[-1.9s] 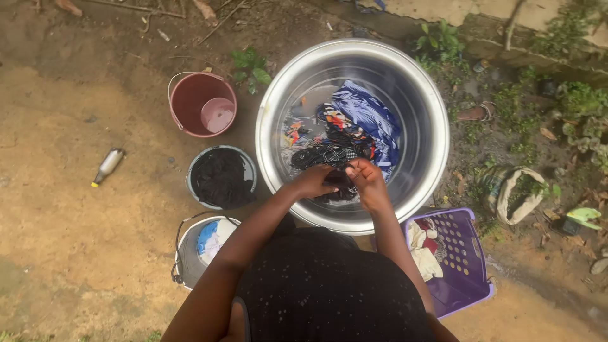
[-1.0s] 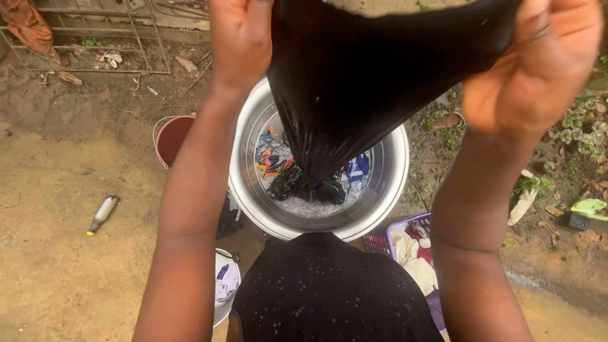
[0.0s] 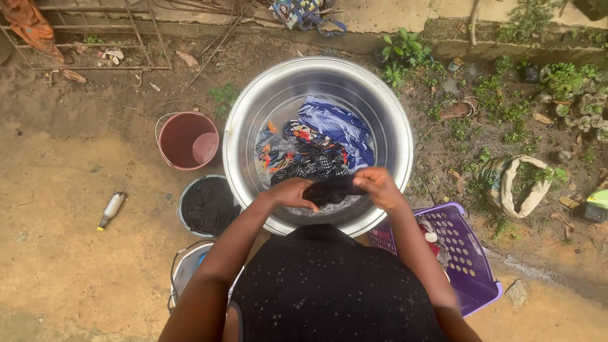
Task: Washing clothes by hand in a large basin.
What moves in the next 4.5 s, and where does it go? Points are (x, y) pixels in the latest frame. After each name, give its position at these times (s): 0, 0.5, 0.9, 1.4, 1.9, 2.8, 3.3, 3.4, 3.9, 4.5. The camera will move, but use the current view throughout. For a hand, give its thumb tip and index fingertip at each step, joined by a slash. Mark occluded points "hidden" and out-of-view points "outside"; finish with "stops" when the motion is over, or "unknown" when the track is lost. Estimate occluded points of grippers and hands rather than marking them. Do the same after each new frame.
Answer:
black garment: (333, 190) (338, 188) (321, 194) (321, 194) (351, 180) (328, 189) (317, 195) (322, 188) (314, 197) (341, 197)
left hand: (316, 206)/(314, 191) (317, 195)/(312, 190) (324, 167)/(326, 177) (319, 164)/(322, 174) (331, 193)/(328, 180) (320, 166)/(330, 169) (311, 165)/(320, 172) (318, 170)/(327, 175) (319, 162)/(325, 181) (347, 174)/(348, 171)
right hand: (349, 188)/(349, 190) (366, 175)/(363, 175) (294, 193)/(305, 188) (321, 164)/(331, 168) (369, 190)/(378, 182) (316, 152)/(320, 161) (320, 177)/(320, 182) (331, 170)/(329, 175) (319, 186)/(316, 180) (341, 164)/(334, 164)

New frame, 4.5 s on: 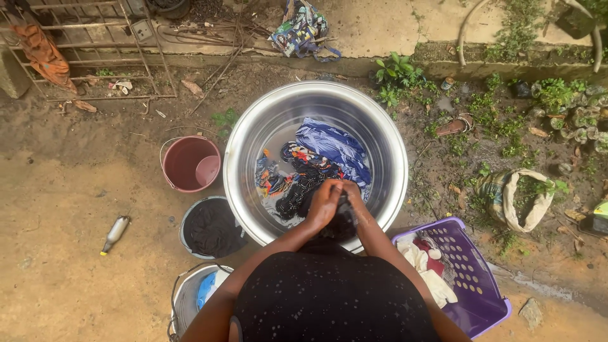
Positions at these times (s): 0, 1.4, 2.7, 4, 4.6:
black garment: (340, 215) (330, 195) (328, 185) (325, 185) (329, 201)
left hand: (344, 191)/(345, 189) (323, 173)/(335, 181) (298, 150)/(307, 148) (315, 144)/(318, 158) (325, 155)/(338, 162)
right hand: (339, 183)/(332, 183) (336, 161)/(332, 160) (345, 163)/(334, 159) (327, 168)/(328, 163) (320, 153)/(325, 162)

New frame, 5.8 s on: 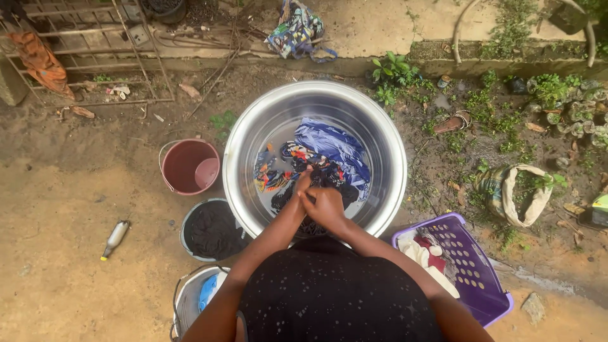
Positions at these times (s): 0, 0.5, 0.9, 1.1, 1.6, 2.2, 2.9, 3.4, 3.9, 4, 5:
black garment: (315, 217) (322, 215) (321, 223) (326, 208) (314, 215) (319, 208) (324, 204) (318, 221) (320, 230) (323, 223) (321, 213)
left hand: (312, 168)/(321, 172) (316, 178)/(320, 181) (310, 177)/(319, 188) (314, 180)/(327, 182) (313, 172)/(324, 177) (310, 167)/(322, 175) (319, 172)/(322, 171) (318, 180)/(330, 188) (315, 181)/(320, 188) (307, 178)/(312, 187) (313, 182)/(321, 187)
right hand: (303, 189)/(312, 195) (312, 179)/(317, 178) (303, 183)/(311, 192) (315, 173)/(325, 169) (301, 205)/(306, 203) (318, 177)/(317, 176) (322, 165)/(319, 165) (304, 179)/(306, 191) (300, 198)/(309, 202) (303, 189)/(312, 195) (325, 179)/(329, 191)

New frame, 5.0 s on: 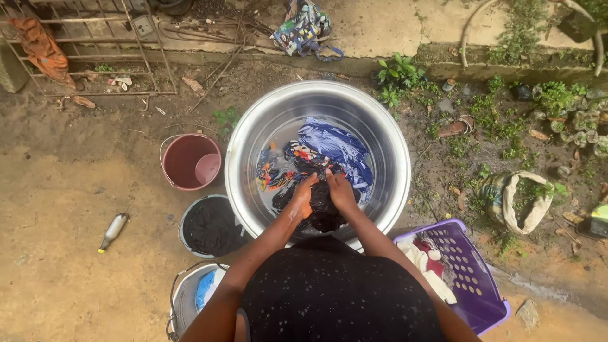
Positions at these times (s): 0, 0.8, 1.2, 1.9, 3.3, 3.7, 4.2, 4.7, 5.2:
black garment: (322, 204) (333, 208) (324, 177) (322, 194) (319, 208) (327, 206) (313, 206) (328, 201) (329, 193)
left hand: (315, 172)/(323, 178) (326, 179)/(326, 190) (312, 158)/(326, 170) (321, 163)/(326, 161) (305, 173)/(310, 178) (320, 180)/(329, 186) (312, 179)/(318, 185) (318, 174)/(322, 181) (323, 165)/(331, 167)
right hand: (328, 170)/(331, 182) (331, 178)/(328, 182) (308, 191)/(304, 193) (331, 157)/(315, 162) (318, 178)/(310, 182) (333, 167)/(327, 175) (301, 206)/(316, 182) (326, 179)/(326, 173) (329, 158)/(336, 150)

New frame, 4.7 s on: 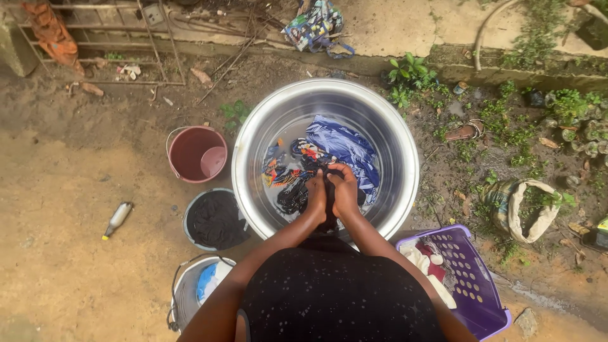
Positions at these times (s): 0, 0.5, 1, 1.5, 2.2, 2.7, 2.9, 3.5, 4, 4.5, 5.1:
black garment: (329, 199) (331, 192) (327, 190) (320, 208) (328, 197) (311, 194) (320, 197) (336, 185) (332, 185) (334, 176) (331, 195)
left hand: (320, 172)/(324, 179) (325, 163)/(333, 166) (319, 175)/(331, 175) (324, 169)/(331, 182) (323, 169)/(330, 176) (313, 165)/(318, 167) (324, 169)/(324, 171) (323, 167)/(325, 170) (321, 164)/(330, 173) (344, 180)/(330, 158) (341, 199)/(341, 196)
right hand: (328, 178)/(328, 171) (331, 156)/(339, 149) (331, 150)/(328, 156) (299, 204)/(313, 208) (325, 169)/(323, 172) (309, 215)/(301, 199) (321, 193)/(323, 174) (345, 173)/(338, 158) (342, 156)/(342, 156) (344, 147)/(342, 147) (344, 177)/(335, 171)

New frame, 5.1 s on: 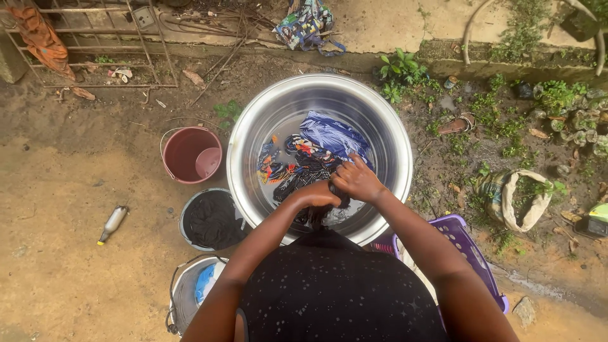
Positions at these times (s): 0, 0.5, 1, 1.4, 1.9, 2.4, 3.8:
black garment: (328, 198) (324, 192) (326, 157) (299, 152) (342, 169) (310, 162) (332, 179)
left hand: (338, 202)/(338, 199) (324, 174)/(322, 164) (341, 156)/(338, 155) (280, 132)/(278, 127) (336, 192)/(315, 147) (330, 176)/(323, 158) (338, 183)/(344, 164)
right hand: (340, 180)/(332, 174) (324, 190)/(324, 182) (310, 196)/(320, 165) (343, 171)/(346, 162) (340, 167)/(341, 156) (316, 185)/(326, 153) (337, 175)/(326, 167)

